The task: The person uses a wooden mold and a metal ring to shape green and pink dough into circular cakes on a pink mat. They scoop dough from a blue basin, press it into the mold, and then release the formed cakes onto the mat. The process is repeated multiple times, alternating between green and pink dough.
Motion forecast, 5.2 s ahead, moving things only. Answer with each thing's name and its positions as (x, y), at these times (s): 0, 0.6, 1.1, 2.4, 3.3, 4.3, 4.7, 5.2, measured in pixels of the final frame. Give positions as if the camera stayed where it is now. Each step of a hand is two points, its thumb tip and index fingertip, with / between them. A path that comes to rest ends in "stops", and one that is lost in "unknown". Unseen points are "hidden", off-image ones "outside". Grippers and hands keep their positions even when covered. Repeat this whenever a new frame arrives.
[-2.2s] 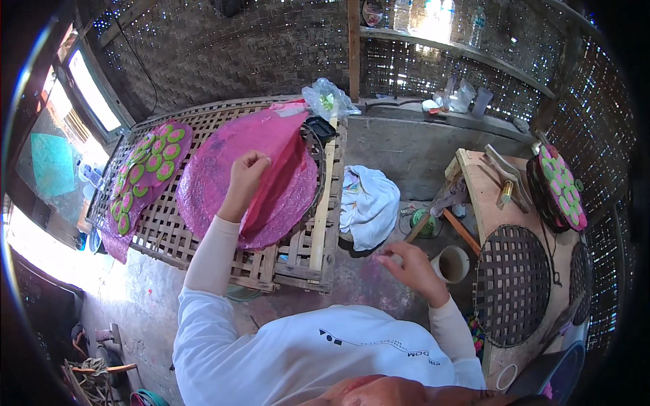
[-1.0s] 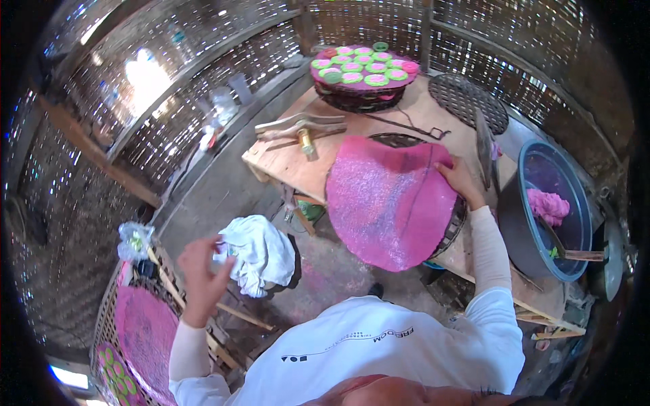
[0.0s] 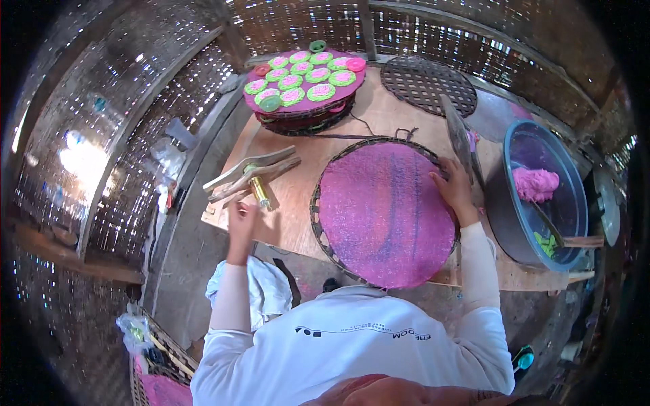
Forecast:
wooden press base with brass barrel: (256, 182) (256, 187) (257, 185) (321, 206) (328, 202) (303, 188) (277, 201) (279, 195)
wooden press handle with white plunger: (250, 165) (248, 169) (254, 161) (347, 198) (348, 193) (313, 162) (280, 180) (278, 178)
white ring mold: hidden (483, 250) (348, 218) (342, 220) (342, 220) (343, 216) (348, 220) (375, 232)
left hand: (256, 206)/(252, 203) (258, 179)/(265, 182) (274, 191)/(271, 182) (274, 145)/(280, 163) (280, 142)/(281, 161) (318, 185)/(316, 170) (285, 197)/(285, 189) (287, 192)/(285, 185)
right hand: (433, 174)/(440, 163) (474, 266)/(477, 262) (369, 235)/(366, 226) (376, 209)/(390, 236) (369, 206)/(401, 225) (357, 222)/(353, 196) (354, 240)/(351, 193) (371, 256)/(388, 206)

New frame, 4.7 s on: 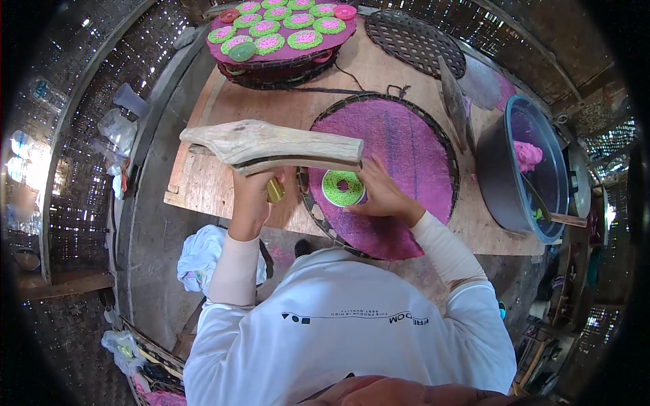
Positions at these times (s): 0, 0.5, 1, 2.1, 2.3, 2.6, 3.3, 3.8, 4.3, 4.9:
wooden press base with brass barrel: (270, 173) (271, 165) (305, 207) (327, 201) (330, 210) (404, 266) (519, 205) (522, 146) (530, 159) (481, 170)
wooden press handle with white plunger: (264, 142) (263, 139) (320, 172) (540, 192) (447, 130) (481, 115) (522, 129) (532, 108) (533, 116) (479, 106)
white ring mold: (343, 187) (378, 201) (367, 219) stops
wooden-handled spatula: (565, 219) (565, 219) (565, 219) (565, 219) (565, 219) (565, 219) (565, 219) (567, 223) (559, 204) (546, 203)
dark metal knife: (535, 196) (535, 196) (535, 196) (535, 196) (535, 196) (535, 179) (532, 145) (551, 149) stops
green dough lump: (538, 214) (538, 214) (538, 214) (538, 214) (538, 214) (538, 214) (538, 214) (538, 214) (538, 214) (521, 209)
left hand: (277, 166)/(276, 155) (278, 159)/(275, 150) (334, 174)/(336, 150) (337, 237)/(353, 194) (379, 190)/(359, 162) (450, 189)/(435, 144) (530, 173)/(520, 153) (526, 130)/(526, 115) (532, 141)/(529, 125) (471, 128)/(468, 119)
right hand: (351, 208)/(348, 156) (372, 227)/(392, 173) (433, 199)/(442, 164) (602, 215)/(595, 216) (518, 141)/(500, 135) (526, 182)/(534, 172) (535, 140)/(537, 138) (543, 221)/(543, 222) (542, 207)/(542, 208) (516, 206)/(513, 206)

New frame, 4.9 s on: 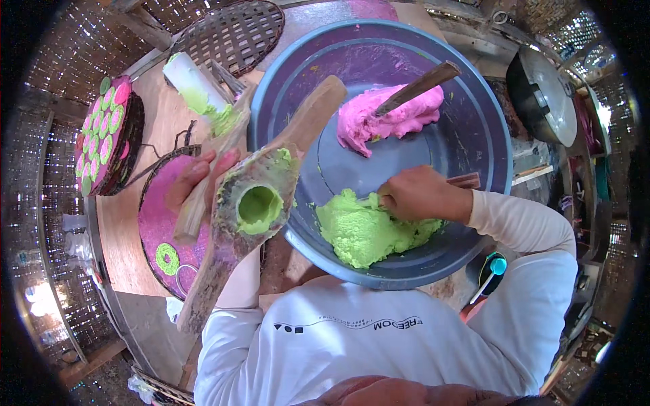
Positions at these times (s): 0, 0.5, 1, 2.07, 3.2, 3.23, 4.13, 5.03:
wooden press base with brass barrel: (258, 206) (256, 197) (230, 196) (132, 217) (117, 364) (115, 361) (142, 310) (140, 316)
wooden press handle with white plunger: (218, 122) (212, 126) (157, 136) (81, 193) (218, 378) (213, 375) (137, 339) (128, 302)
wooden-handled spatula: (452, 184) (428, 221) (421, 320) (220, 327) (492, 227) stops
green dough lump: (371, 228) (363, 239) (406, 238) stops
left hand: (205, 171)/(201, 160) (233, 184)/(194, 173) (218, 167)/(194, 160) (144, 204)/(108, 187) (145, 376)/(123, 364) (134, 367)/(113, 350) (165, 324)/(150, 312) (91, 301)/(82, 267)
right hand: (394, 203)/(395, 200) (403, 225)/(406, 222) (440, 262)/(440, 249) (268, 285)/(274, 270) (235, 363)/(200, 371) (224, 351)/(191, 370) (146, 357)/(110, 294) (164, 315)/(186, 306)

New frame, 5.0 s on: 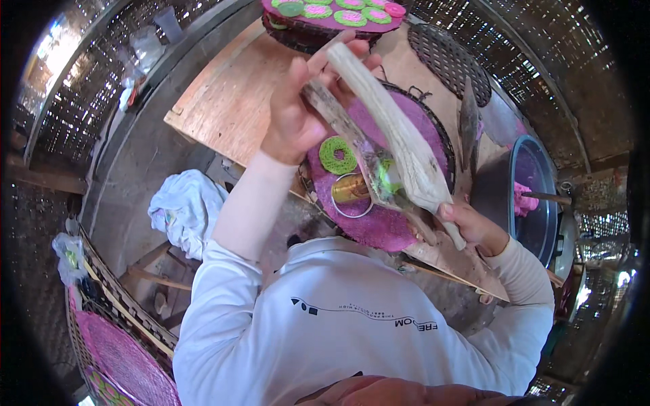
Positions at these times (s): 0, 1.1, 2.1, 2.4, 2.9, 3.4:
wooden press base with brass barrel: (371, 178) (368, 189) (370, 172) (339, 148) (308, 159) (324, 167)
wooden press handle with white plunger: (406, 152) (387, 172) (396, 151) (347, 117) (310, 123) (334, 134)
white ring mold: (352, 196) (352, 196) (352, 196) (353, 194) (355, 196) (391, 219)
left hand: (308, 75)/(355, 46) (313, 101)/(316, 119) (371, 184)/(387, 139) (360, 156)/(355, 121) (321, 157)/(319, 138) (341, 164)/(341, 141)
right hand: (440, 203)/(407, 211) (413, 194)/(426, 218) (426, 191)/(420, 213) (361, 215)/(370, 170) (357, 218)/(367, 170) (404, 221)/(421, 182)

